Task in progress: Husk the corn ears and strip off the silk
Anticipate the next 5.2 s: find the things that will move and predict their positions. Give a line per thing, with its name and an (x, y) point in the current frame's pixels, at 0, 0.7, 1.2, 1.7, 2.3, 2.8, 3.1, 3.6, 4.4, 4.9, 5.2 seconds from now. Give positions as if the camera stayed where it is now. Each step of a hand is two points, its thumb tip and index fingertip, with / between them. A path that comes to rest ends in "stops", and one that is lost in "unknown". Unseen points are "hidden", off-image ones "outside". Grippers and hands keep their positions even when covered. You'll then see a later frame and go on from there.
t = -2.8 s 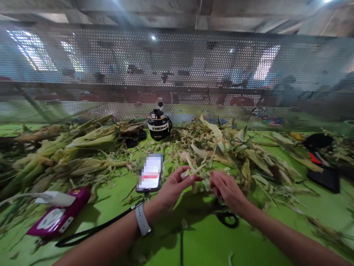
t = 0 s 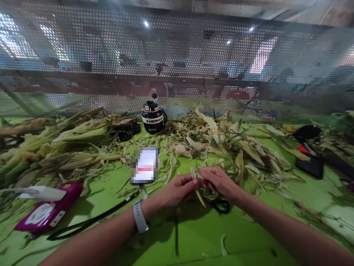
knotted pale corn husk strips: (197, 183) (192, 170) (190, 170) (190, 169) (192, 172) (189, 171) (185, 169) (192, 169) (192, 181) (199, 174) (198, 184)
left hand: (202, 183)/(205, 190) (195, 169)/(192, 177) (194, 168)/(187, 177) (195, 170)/(194, 167) (199, 175)/(199, 171) (195, 171)/(195, 167) (190, 163)/(188, 166) (195, 170)/(195, 159) (201, 179)/(195, 179) (191, 181)/(199, 172) (191, 185)/(195, 186)
right hand: (196, 169)/(205, 184) (197, 174)/(207, 186) (198, 171)/(207, 181) (190, 187)/(191, 192) (185, 193)/(190, 202) (182, 195)/(187, 204) (185, 188)/(188, 201) (203, 162)/(200, 175) (206, 169)/(208, 183) (210, 170)/(203, 169) (200, 185)/(198, 186)

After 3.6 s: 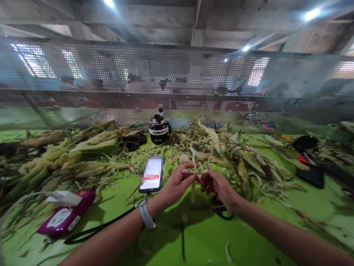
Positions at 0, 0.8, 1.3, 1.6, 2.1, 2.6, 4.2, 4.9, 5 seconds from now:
knotted pale corn husk strips: (195, 176) (196, 188) (202, 181) (201, 191) (203, 195) (204, 186) (197, 187) (207, 197) (208, 200)
left hand: (198, 176)/(198, 168) (205, 186)/(199, 186) (195, 187)/(202, 179) (195, 192)/(199, 193) (204, 198)/(200, 202) (199, 193)/(203, 182) (197, 188)/(194, 191) unknown
right hand: (206, 170)/(203, 182) (208, 176)/(211, 190) (212, 177)/(206, 177) (203, 192)/(202, 194) (205, 192)/(206, 199) (204, 188)/(205, 191) (207, 184)/(206, 192) (205, 180)/(203, 185) (204, 181)/(203, 187)

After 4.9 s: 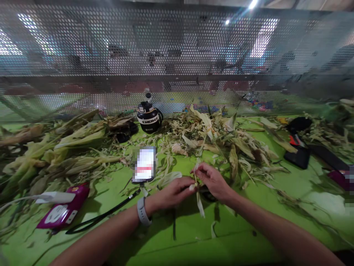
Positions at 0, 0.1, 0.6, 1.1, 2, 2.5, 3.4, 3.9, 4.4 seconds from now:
knotted pale corn husk strips: (196, 186) (197, 189) (192, 180) (191, 177) (187, 170) (190, 167) (191, 167) (190, 164) (188, 165)
right hand: (195, 171)/(193, 175) (194, 172)/(193, 176) (195, 172)/(204, 181) (193, 189)/(198, 195) (196, 176)/(197, 183) (196, 171)/(199, 180) unknown

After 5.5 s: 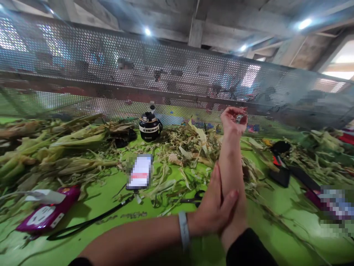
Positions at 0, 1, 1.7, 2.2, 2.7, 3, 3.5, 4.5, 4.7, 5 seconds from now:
knotted pale corn husk strips: hidden (185, 177) (183, 175) (183, 174) (183, 174) (180, 176) (170, 168) (180, 173) stops
left hand: (234, 193)/(219, 161) (181, 178)/(188, 168) (179, 177)/(179, 170) (179, 175)/(181, 174) (177, 177)/(182, 172) (177, 172)/(180, 176) (168, 167)/(174, 175) (178, 177)/(178, 172) (179, 178)/(179, 174) (179, 178)/(180, 175)
right hand: (246, 115)/(247, 108) (242, 123)/(240, 123) (186, 155)/(185, 153) (190, 165)/(189, 168) (184, 174)/(186, 173) (184, 173)/(184, 169) (196, 162)/(194, 165) (211, 171)/(205, 171) (204, 179)/(201, 179) (194, 166)/(198, 169)

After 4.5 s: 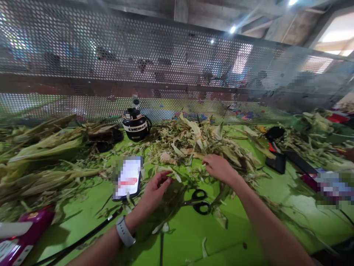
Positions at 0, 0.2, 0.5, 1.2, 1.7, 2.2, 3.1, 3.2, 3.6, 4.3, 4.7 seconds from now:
black scissors: (195, 202) (195, 202) (195, 202) (195, 202) (195, 202) (195, 202) (196, 204) (196, 212) stops
short flat corn husk piece: hidden hidden (190, 162) (185, 133) (173, 180) (170, 173) (162, 183) (164, 186) (175, 150) hidden hidden
green corn husk bundle: hidden hidden hidden hidden hidden hidden hidden (222, 163) (219, 166) (215, 172) (219, 142)
left hand: (172, 179)/(172, 173) (173, 180)/(173, 175) (173, 181)/(174, 176) (174, 180)/(175, 177) (171, 174)/(175, 174) (156, 162)/(158, 160) (157, 164)/(159, 163) (159, 162)/(162, 160) (170, 136)/(172, 136) (189, 146)/(186, 143) (223, 156)/(222, 149)
right hand: (208, 167)/(202, 167) (201, 177)/(197, 177) (189, 165)/(193, 168) (183, 136)/(185, 138) (174, 189)/(177, 187) (180, 185)/(182, 185) (205, 207)/(201, 204) (206, 212)/(201, 207) (208, 164)/(206, 159) (215, 150)/(209, 150) (226, 145)/(222, 143)

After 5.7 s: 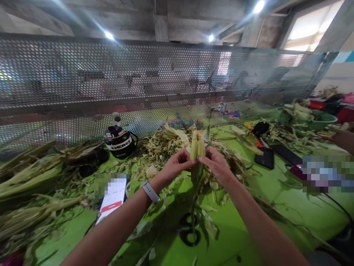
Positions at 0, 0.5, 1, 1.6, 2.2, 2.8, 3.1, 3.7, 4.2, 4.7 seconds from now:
black scissors: (186, 229) (186, 229) (186, 229) (186, 229) (186, 229) (186, 229) (186, 229) (190, 229) (201, 231) (205, 213)
green corn husk bundle: (197, 150) (189, 155) (191, 157) (192, 155) (201, 153) (210, 154) (203, 159) (183, 171) stops
long corn husk leaf: hidden hidden hidden (184, 147) (191, 156) (186, 167) (164, 156) (129, 180) (131, 184) (136, 182)
left hand: (198, 163)/(191, 162) (189, 161)/(184, 158) (192, 166)/(187, 158) (194, 161)/(190, 159) (191, 149)/(191, 150) (183, 154)/(183, 157) (155, 145)/(157, 145) (127, 162)/(131, 161) (135, 176)/(141, 170) (141, 179)/(146, 181)
right hand: (198, 157)/(201, 156) (202, 154)/(206, 148) (196, 160)/(197, 160) (202, 154)/(204, 156) (202, 153)/(205, 156) (223, 141)/(222, 145) (207, 153)/(209, 151) (202, 230)/(192, 221) (216, 235)/(207, 229) (200, 229)/(208, 221)

